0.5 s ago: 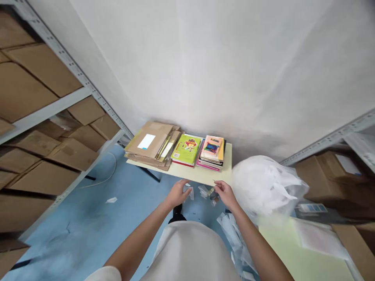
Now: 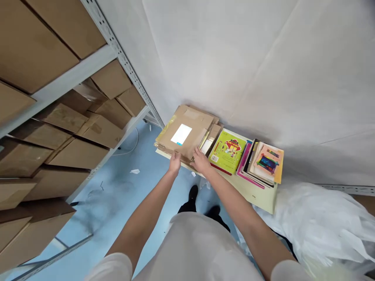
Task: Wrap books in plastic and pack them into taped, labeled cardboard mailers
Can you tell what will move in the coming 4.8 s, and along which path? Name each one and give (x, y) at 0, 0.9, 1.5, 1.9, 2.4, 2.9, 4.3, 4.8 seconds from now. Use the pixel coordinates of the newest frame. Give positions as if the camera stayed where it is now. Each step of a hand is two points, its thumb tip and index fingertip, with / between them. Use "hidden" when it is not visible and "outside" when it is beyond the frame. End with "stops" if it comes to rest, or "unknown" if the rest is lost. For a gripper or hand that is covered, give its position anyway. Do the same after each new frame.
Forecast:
small cardboard box with white label: (184, 134) (176, 142) (216, 183) outside hidden outside outside outside
left hand: (181, 152)/(179, 150) (163, 146)/(160, 145) (190, 158)/(189, 151) outside/(326, 257) outside outside outside outside
right hand: (191, 163)/(191, 150) (185, 169)/(182, 161) (269, 201)/(282, 189) outside outside outside outside outside

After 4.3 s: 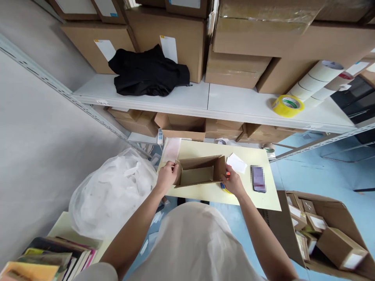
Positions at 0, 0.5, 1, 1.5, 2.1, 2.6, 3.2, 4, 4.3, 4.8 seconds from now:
small cardboard box with white label: (200, 171) (199, 172) (198, 172) (198, 172) (197, 173) (201, 174) (197, 174) (197, 180) stops
blue and orange tape dispenser: (226, 186) (226, 186) (226, 186) (226, 186) (226, 186) (227, 177) (229, 175) (216, 175) (215, 176) (215, 179)
left hand: (176, 166)/(176, 167) (185, 178)/(186, 173) (181, 179)/(182, 170) (179, 176)/(175, 163) (180, 176)/(183, 167) (195, 184)/(196, 170) (194, 186)/(195, 174) (196, 167)/(200, 167) (200, 169)/(201, 174) (177, 169)/(177, 174)
right hand: (222, 177)/(222, 163) (212, 186)/(213, 170) (218, 179)/(217, 176) (216, 170)/(217, 155) (216, 177)/(215, 169) (225, 180)/(227, 173) (230, 181)/(231, 182) (220, 170)/(228, 178) (219, 170)/(227, 178) (217, 173)/(225, 182)

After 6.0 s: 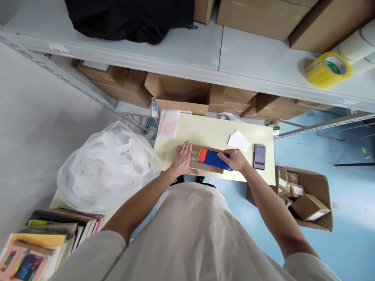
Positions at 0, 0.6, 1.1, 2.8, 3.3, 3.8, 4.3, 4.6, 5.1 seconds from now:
small cardboard box with white label: (203, 159) (204, 156) (197, 154) (197, 155) (201, 160) (201, 153) (204, 152) (204, 154) (202, 157)
blue and orange tape dispenser: (214, 159) (234, 162) (232, 162) (241, 164) stops
left hand: (199, 172)/(191, 145) (199, 167)/(187, 143) (220, 175)/(216, 150) (178, 156)/(178, 149) (180, 149)/(180, 142) unknown
right hand: (218, 154)/(225, 162) (239, 158)/(245, 165) (240, 159)/(247, 165) (225, 170)/(236, 157) unknown

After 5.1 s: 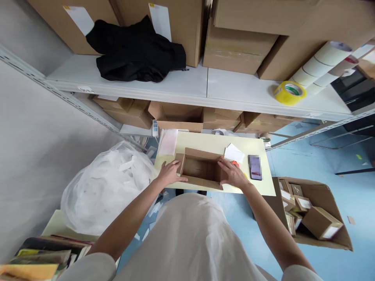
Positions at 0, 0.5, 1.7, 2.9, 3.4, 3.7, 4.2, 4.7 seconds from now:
small cardboard box with white label: (200, 169) (200, 162) (199, 164) (197, 162) (198, 160) stops
pink plastic-wrapped book: (168, 141) (168, 141) (167, 141) (200, 159) (197, 159) (197, 159) (197, 159) hidden
left hand: (186, 178)/(182, 165) (188, 179)/(180, 160) (163, 150)/(162, 146) (191, 153)/(189, 145) (181, 167)/(174, 152) (187, 180)/(186, 162) (181, 164)/(181, 157) (183, 164)/(183, 159)
right hand: (220, 182)/(218, 164) (214, 179)/(217, 152) (213, 174)/(215, 156) (211, 174)/(218, 153) (219, 164)/(232, 155) (218, 166)/(219, 160) (218, 170)/(217, 170) (217, 165)/(215, 151)

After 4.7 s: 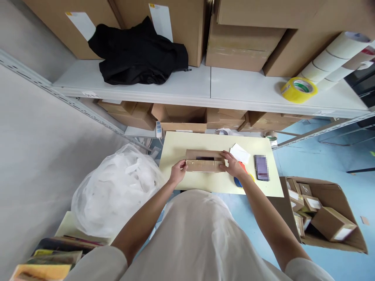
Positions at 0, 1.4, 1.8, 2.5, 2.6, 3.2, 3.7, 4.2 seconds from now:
small cardboard box with white label: (205, 162) (206, 171) stops
blue and orange tape dispenser: (241, 175) (233, 160) (218, 166) (217, 168) (221, 169) stops
left hand: (187, 166)/(187, 161) (200, 181)/(203, 166) (202, 178)/(201, 165) (196, 166)/(197, 169) (188, 165)/(189, 168) (179, 166)/(180, 170) (185, 170)/(183, 165) (198, 183)/(197, 155)
right hand: (222, 166)/(220, 152) (243, 159)/(245, 168) (222, 162)/(229, 169) (222, 166)/(231, 172) stops

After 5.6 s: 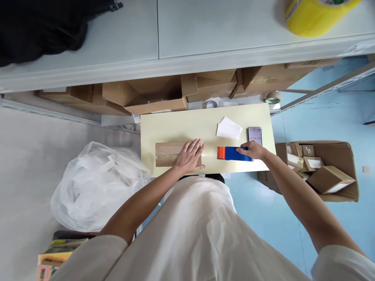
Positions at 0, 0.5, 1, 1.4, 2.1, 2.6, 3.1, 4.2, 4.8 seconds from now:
small cardboard box with white label: (178, 154) (174, 156) (172, 158) (169, 159) (173, 156) (172, 144) (175, 140) (177, 144) (177, 144)
blue and orange tape dispenser: (234, 154) (217, 155) (229, 152) (229, 152) (229, 152) (229, 152) (228, 152) (225, 154) (220, 159)
left hand: (204, 166)/(204, 145) (207, 170)/(206, 156) (162, 156)/(152, 143) (166, 168)/(158, 148) (160, 155)/(159, 144) (162, 145)/(161, 140) (189, 153)/(185, 127) (225, 139)/(221, 140) (220, 139)/(215, 144)
right hand: (233, 149)/(244, 153) (212, 150)/(219, 152) (226, 156)/(229, 157) (209, 167)/(215, 149) (195, 157)/(196, 146) (192, 147)/(195, 138) (220, 161)/(226, 155) (232, 160)/(230, 165) (227, 166)/(224, 167)

